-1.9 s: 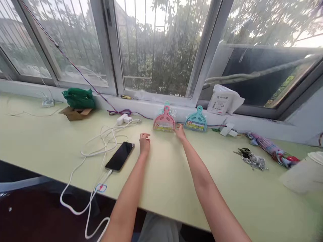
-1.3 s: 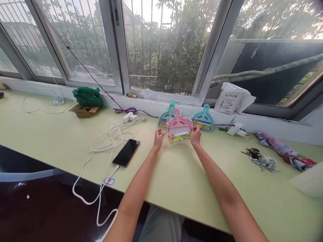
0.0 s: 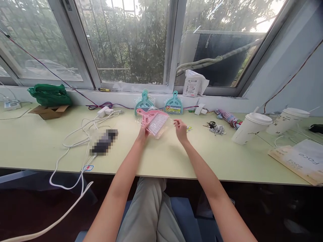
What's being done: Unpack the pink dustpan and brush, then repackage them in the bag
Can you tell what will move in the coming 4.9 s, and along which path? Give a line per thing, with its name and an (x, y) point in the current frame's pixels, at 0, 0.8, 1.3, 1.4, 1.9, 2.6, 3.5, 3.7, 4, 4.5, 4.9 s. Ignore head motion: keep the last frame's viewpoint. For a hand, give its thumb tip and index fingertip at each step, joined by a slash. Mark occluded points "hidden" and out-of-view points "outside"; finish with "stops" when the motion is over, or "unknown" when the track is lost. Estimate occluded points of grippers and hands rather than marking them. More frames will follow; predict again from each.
pink dustpan: (154, 122) (162, 127) (174, 118) (173, 118) (162, 127) (168, 130) (155, 115) (146, 124) (152, 138) (152, 137) (168, 143)
pink brush with white bristles: (155, 122) (163, 128) (174, 120) (173, 120) (162, 129) (166, 133) (166, 133) (168, 132) (178, 139) (179, 139) (170, 142)
clear plastic bag: (158, 126) (152, 125) (116, 121) (114, 118) stops
left hand: (150, 123)/(150, 120) (146, 124)/(148, 124) (129, 119)/(130, 119) (130, 121)/(132, 121) (155, 122)/(156, 120) (163, 124)/(165, 122) (148, 120)/(149, 114) (138, 121)/(138, 116) (142, 126)/(140, 128) (143, 127)/(141, 129) (159, 134)/(157, 138)
right hand: (177, 122)/(174, 121) (171, 126)/(173, 123) (182, 122)/(184, 120) (181, 123)/(183, 121) (172, 124)/(172, 120) (168, 123)/(169, 125) (167, 123)/(168, 126) (169, 123)/(171, 124) (176, 130)/(179, 132) (177, 132)/(179, 132) (166, 135)/(168, 134)

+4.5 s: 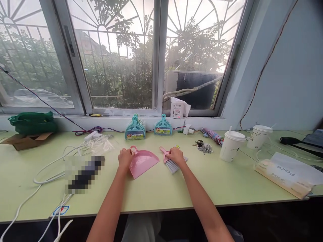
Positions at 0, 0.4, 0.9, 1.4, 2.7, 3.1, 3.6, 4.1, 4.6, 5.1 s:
pink dustpan: (143, 162) (160, 167) (162, 165) (163, 163) (147, 147) (142, 148) (145, 149) (147, 150) (153, 153) (151, 146)
pink brush with white bristles: (171, 162) (161, 166) (163, 164) (164, 163) (148, 149) (142, 149) (145, 150) (147, 150) (153, 151) (151, 146)
colourful label card: (177, 148) (177, 148) (177, 148) (177, 148) (192, 157) (169, 157) (171, 162) (158, 160) (156, 161) (156, 152)
left hand: (133, 152)/(131, 154) (149, 158)/(148, 163) (151, 159)/(154, 159) (152, 161)/(154, 161) (144, 149)/(141, 145) (139, 149)/(136, 145) (142, 150)/(139, 145) (144, 150)/(141, 146) (154, 154)/(151, 149) (152, 152)/(146, 143)
right hand: (168, 155)/(170, 154) (157, 158)/(159, 157) (156, 158)/(156, 158) (157, 159)/(156, 160) (179, 151)/(178, 148) (166, 154)/(163, 148) (166, 159)/(164, 153) (162, 153)/(163, 154) (161, 153)/(161, 152) (157, 148)/(158, 147)

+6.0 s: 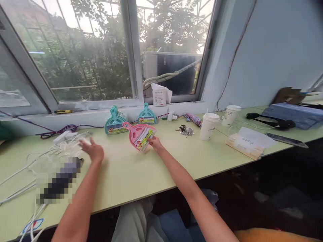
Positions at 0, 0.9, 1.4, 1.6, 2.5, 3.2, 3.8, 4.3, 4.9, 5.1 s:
pink dustpan: (141, 136) (146, 136) (146, 136) (145, 136) (134, 149) (132, 148) (129, 147) (133, 140) (132, 136) (133, 135)
pink brush with white bristles: (141, 136) (146, 136) (146, 136) (145, 136) (135, 149) (132, 148) (129, 147) (133, 140) (132, 137) (133, 136)
clear plastic bag: (78, 143) (125, 157) (123, 146) (120, 147) (98, 155) (102, 144) (116, 139) (124, 134) (127, 134) (128, 133)
colourful label card: (145, 139) (149, 140) (150, 139) (149, 139) (142, 149) (139, 149) (134, 149) (139, 145) stops
right hand: (145, 139)/(148, 137) (150, 139)/(152, 137) (151, 138)/(153, 136) (150, 138)/(151, 135) (142, 148)/(142, 145) (139, 147)/(140, 145) (134, 146)/(136, 144) (139, 143)/(141, 142) stops

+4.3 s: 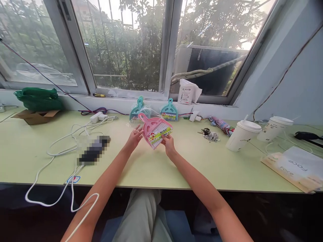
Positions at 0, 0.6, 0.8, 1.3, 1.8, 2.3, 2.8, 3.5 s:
pink dustpan: (155, 130) (155, 126) (156, 125) (161, 125) (158, 125) (158, 126) (155, 128) (151, 133)
pink brush with white bristles: (155, 130) (155, 127) (156, 126) (161, 125) (158, 125) (158, 126) (155, 128) (151, 133)
clear plastic bag: (149, 122) (152, 123) (154, 123) (161, 125) (158, 127) (158, 127) (155, 129) (151, 135)
colourful label card: (160, 136) (160, 134) (160, 134) (163, 132) (161, 133) (161, 134) (159, 134) (153, 137)
left hand: (143, 131)/(141, 125) (147, 133)/(152, 132) (152, 136)/(152, 129) (158, 139)/(158, 133) (156, 137)/(155, 132) (156, 138)/(155, 135) (152, 138)/(153, 134) (147, 138)/(150, 137)

